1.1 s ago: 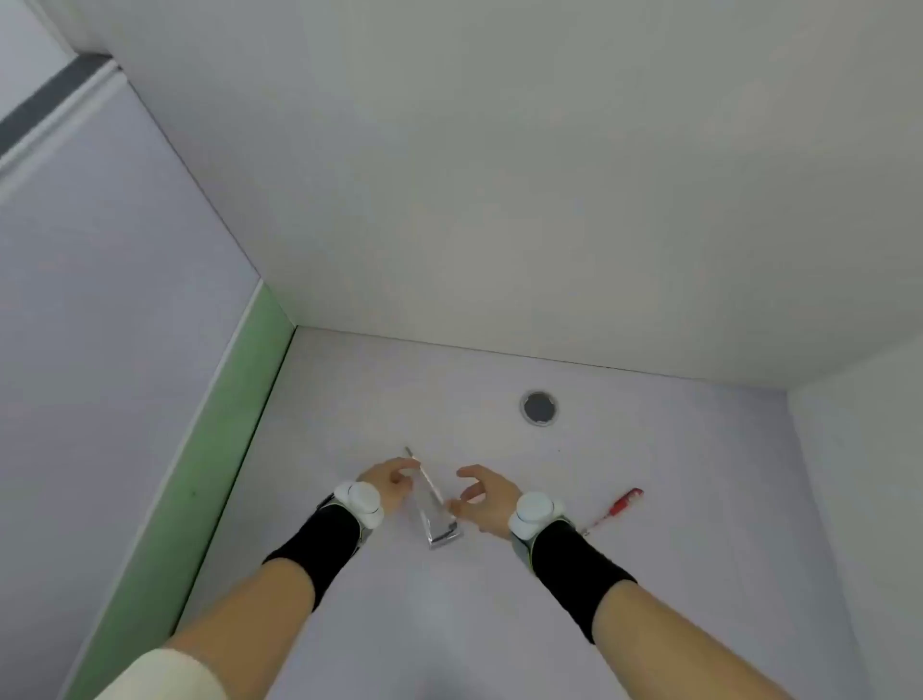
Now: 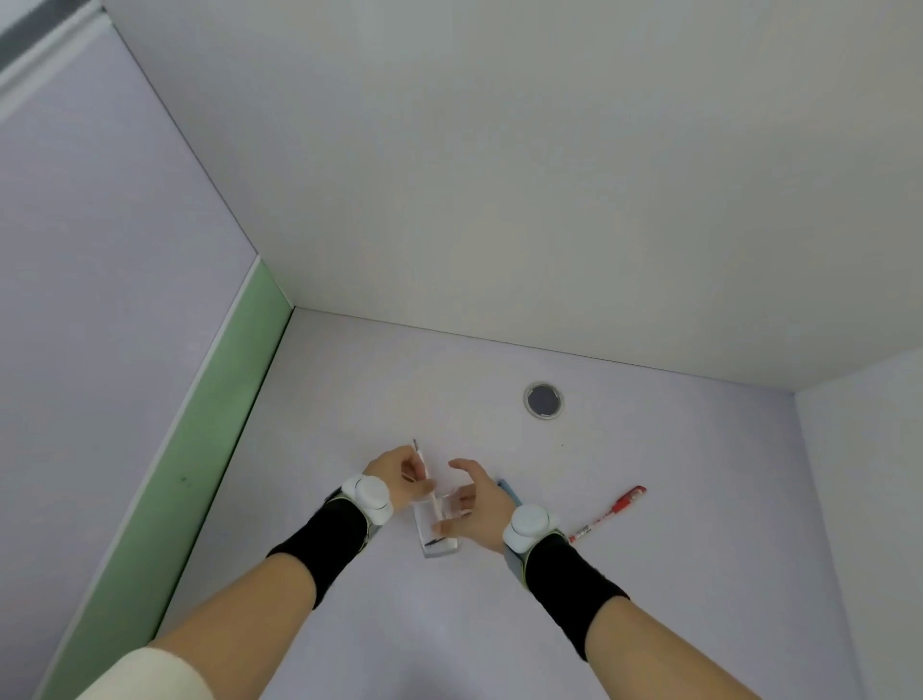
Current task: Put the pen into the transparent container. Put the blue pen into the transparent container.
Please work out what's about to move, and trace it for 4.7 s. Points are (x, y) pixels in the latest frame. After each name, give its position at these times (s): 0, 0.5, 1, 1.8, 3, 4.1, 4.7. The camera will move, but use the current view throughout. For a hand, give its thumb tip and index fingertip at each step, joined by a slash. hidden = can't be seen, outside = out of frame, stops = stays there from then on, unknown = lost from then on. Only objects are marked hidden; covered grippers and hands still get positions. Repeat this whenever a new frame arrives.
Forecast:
transparent plastic container: (434, 524) (462, 488) (462, 479) (456, 476) (476, 484) (497, 492) (506, 502)
thin white pen: (427, 476) (454, 458) (461, 453) (484, 473) stops
blue pen: (509, 492) hidden hidden (508, 501) (497, 460) (506, 492) (506, 492)
left hand: (432, 488)/(420, 480) (453, 462)/(451, 442) (468, 498)/(460, 448) (463, 501)/(456, 450) (473, 517)/(472, 457) (485, 518)/(479, 454) (469, 515)/(457, 459)
right hand: (431, 533)/(448, 468) (459, 515)/(464, 457) (458, 504)/(463, 450) (505, 496)/(517, 494) (516, 441)/(510, 437) (571, 475)/(570, 472) (598, 500)/(602, 494)

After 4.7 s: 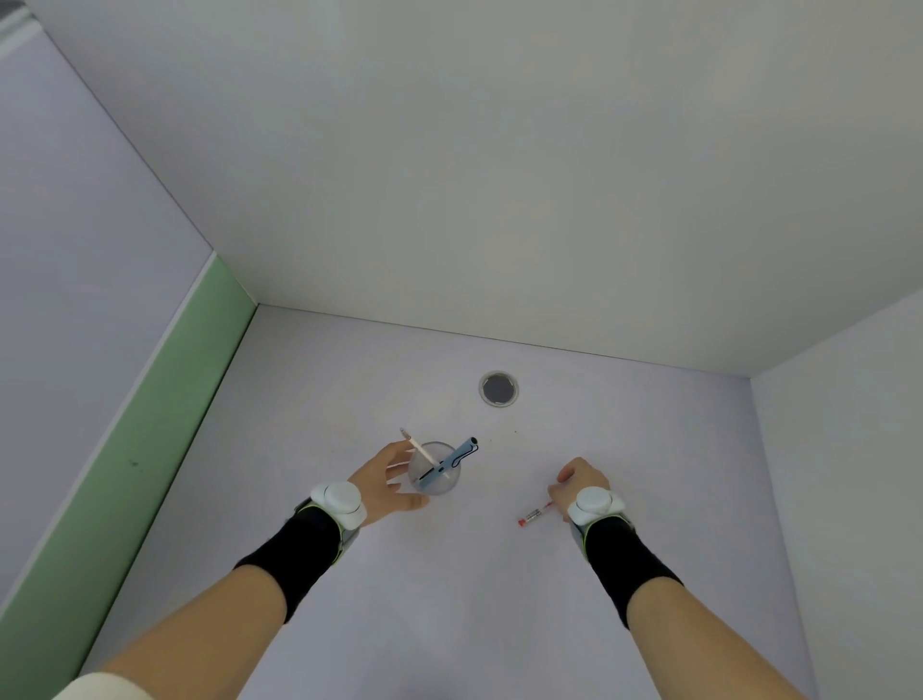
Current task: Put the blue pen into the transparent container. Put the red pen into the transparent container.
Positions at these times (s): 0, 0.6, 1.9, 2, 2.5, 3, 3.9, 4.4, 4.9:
transparent plastic container: (434, 468) (434, 468) (434, 468) (434, 468) (434, 468) (434, 468) (441, 482) (446, 422) (441, 364)
thin white pen: (423, 452) (423, 452) (423, 452) (423, 452) (423, 452) (423, 452) (426, 463) (429, 401) (428, 344)
blue pen: (448, 462) (448, 462) (448, 462) (448, 462) (448, 462) (448, 462) (458, 473) (463, 416) (459, 364)
red pen: (548, 507) (564, 510) (453, 452) (452, 459) (422, 496) (422, 496) (419, 494) (424, 438) (423, 383)
left hand: (424, 502)/(415, 450) (429, 509)/(421, 457) (427, 506)/(421, 454) (427, 507)/(420, 455) (419, 511)/(419, 466) (421, 516)/(421, 468) (432, 508)/(434, 467) (439, 450)/(436, 421) (439, 401)/(433, 374)
right hand: (555, 488)/(560, 482) (572, 495)/(585, 486) (455, 458)/(449, 450) (451, 467)/(445, 458) (444, 463)/(436, 458) (458, 448)/(466, 431) (449, 514)/(451, 464) (449, 457)/(461, 415) (447, 402)/(452, 382)

